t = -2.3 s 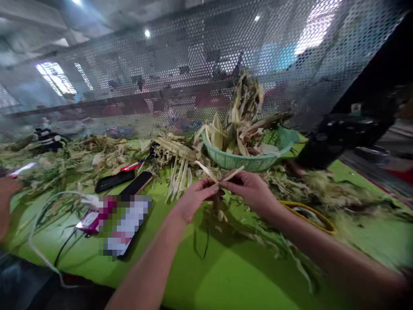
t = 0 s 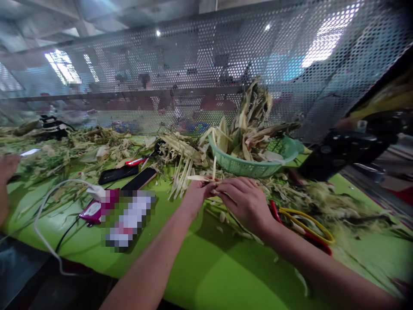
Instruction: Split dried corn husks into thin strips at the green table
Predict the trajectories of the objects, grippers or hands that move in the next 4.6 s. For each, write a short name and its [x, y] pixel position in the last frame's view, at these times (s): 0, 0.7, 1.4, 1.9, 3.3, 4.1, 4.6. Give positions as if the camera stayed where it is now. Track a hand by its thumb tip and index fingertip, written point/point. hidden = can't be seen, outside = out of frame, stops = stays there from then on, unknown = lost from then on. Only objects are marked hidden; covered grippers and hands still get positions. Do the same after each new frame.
small bunch of pale corn husk strips: [214, 180] [216, 181] [219, 185] [219, 185] [216, 180] [225, 181] [226, 180]
left hand: [221, 182]/[221, 182] [222, 183]/[224, 185] [228, 188]/[229, 189] [228, 193]/[230, 192] [218, 183]/[218, 185] [229, 187]/[229, 189] [225, 185]/[226, 189]
right hand: [221, 193]/[217, 191] [228, 181]/[224, 176] [228, 191]/[222, 192] [224, 190]/[223, 190] [224, 185]/[223, 183] [225, 183]/[231, 182] [234, 177]/[231, 177]

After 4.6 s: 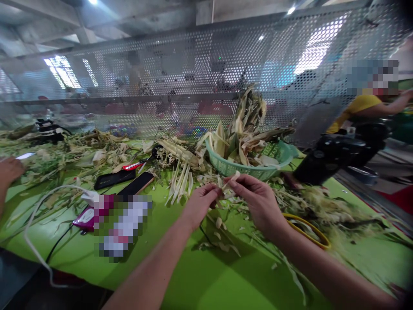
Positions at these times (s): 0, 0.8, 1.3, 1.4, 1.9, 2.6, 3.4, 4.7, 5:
small bunch of pale corn husk strips: [222, 185] [219, 192] [222, 195] [221, 195] [219, 200] [216, 199] [216, 200] [214, 193] [208, 185]
left hand: [222, 189]/[223, 193] [219, 198]/[217, 203] [222, 205]/[219, 208] [222, 205]/[219, 207] [221, 207]/[218, 209] [218, 207]/[216, 207] [218, 208]/[218, 208] [227, 198]/[220, 199] [210, 180]/[206, 184]
right hand: [230, 182]/[227, 182] [221, 195]/[227, 200] [225, 199]/[229, 203] [225, 199]/[230, 204] [224, 200]/[231, 205] [222, 197]/[223, 202] [223, 200]/[222, 202] [218, 191]/[220, 189] [219, 190]/[218, 191]

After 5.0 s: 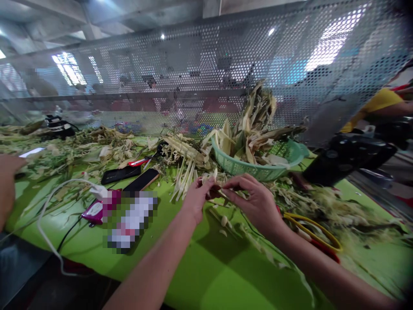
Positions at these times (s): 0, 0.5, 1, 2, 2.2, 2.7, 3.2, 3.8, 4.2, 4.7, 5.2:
small bunch of pale corn husk strips: [215, 183] [215, 181] [218, 180] [221, 187] [218, 187] [228, 191] [224, 194] [231, 193] [228, 194] [225, 188] [220, 190]
left hand: [216, 177]/[212, 182] [221, 180]/[218, 183] [218, 178]/[220, 182] [222, 180]/[221, 183] [219, 179]/[218, 183] [236, 194]/[239, 196] [240, 201]/[242, 201] [241, 202]/[244, 205] [232, 190]/[236, 195] [226, 184]/[229, 187] [220, 181]/[220, 182]
right hand: [226, 189]/[225, 189] [217, 195]/[219, 199] [220, 191]/[225, 199] [228, 186]/[230, 191] [228, 186]/[231, 188] [235, 182]/[238, 185] [229, 192]/[229, 192] [235, 180]/[233, 178] [233, 185]/[236, 190] [234, 180]/[235, 187] [229, 190]/[234, 199]

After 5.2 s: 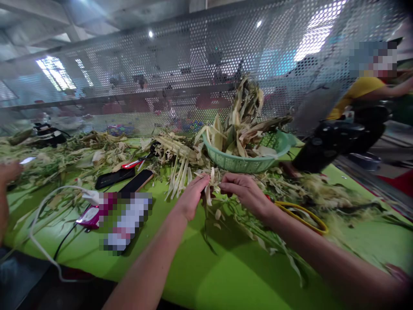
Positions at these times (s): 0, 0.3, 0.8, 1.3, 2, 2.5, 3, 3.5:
small bunch of pale corn husk strips: [211, 185] [210, 184] [215, 181] [210, 181] [220, 185] [216, 179] stops
left hand: [210, 177]/[211, 177] [209, 174]/[211, 179] [216, 178]/[215, 183] [210, 174]/[208, 182] [227, 191]/[228, 194] [215, 176]/[215, 181] [219, 181]/[218, 181] [215, 179]/[216, 183]
right hand: [220, 185]/[225, 193] [222, 180]/[226, 184] [217, 187]/[223, 195] [219, 188]/[229, 197] [222, 181]/[227, 184] [218, 182]/[223, 188] [218, 184]/[224, 184] [220, 183]/[226, 185]

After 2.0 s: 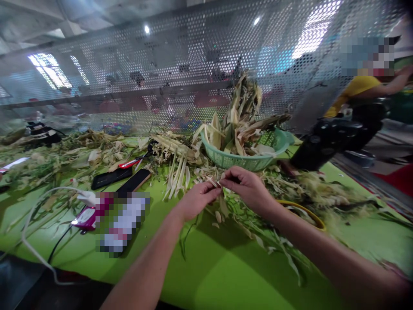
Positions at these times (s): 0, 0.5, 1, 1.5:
left hand: [224, 190]/[225, 193] [213, 175]/[213, 180] [217, 180]/[216, 180] [213, 178]/[214, 182]

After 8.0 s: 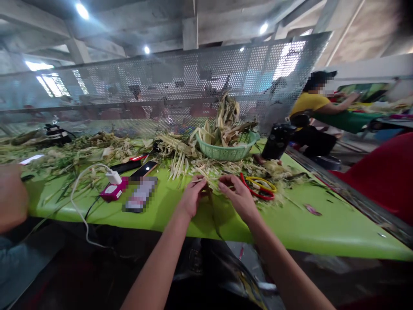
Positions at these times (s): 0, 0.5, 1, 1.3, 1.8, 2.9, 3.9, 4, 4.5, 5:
small bunch of pale corn husk strips: [208, 179] [207, 186] [212, 189] [212, 188] [214, 192] [206, 191] [209, 186] [208, 185] [210, 190] [206, 190]
left hand: [206, 180]/[204, 179] [210, 186]/[206, 187] [212, 189]/[210, 188] [215, 190]/[213, 190] [219, 195]/[218, 196] [205, 183]/[205, 188] [213, 188]/[212, 193] [212, 187]/[211, 192] stops
right hand: [220, 183]/[220, 182] [214, 190]/[216, 194] [217, 189]/[216, 191] [219, 189]/[219, 192] [217, 191]/[218, 189] [210, 194]/[211, 196] [214, 190]/[215, 191] [215, 190]/[215, 191] [217, 190]/[214, 191] [214, 196]/[208, 191]

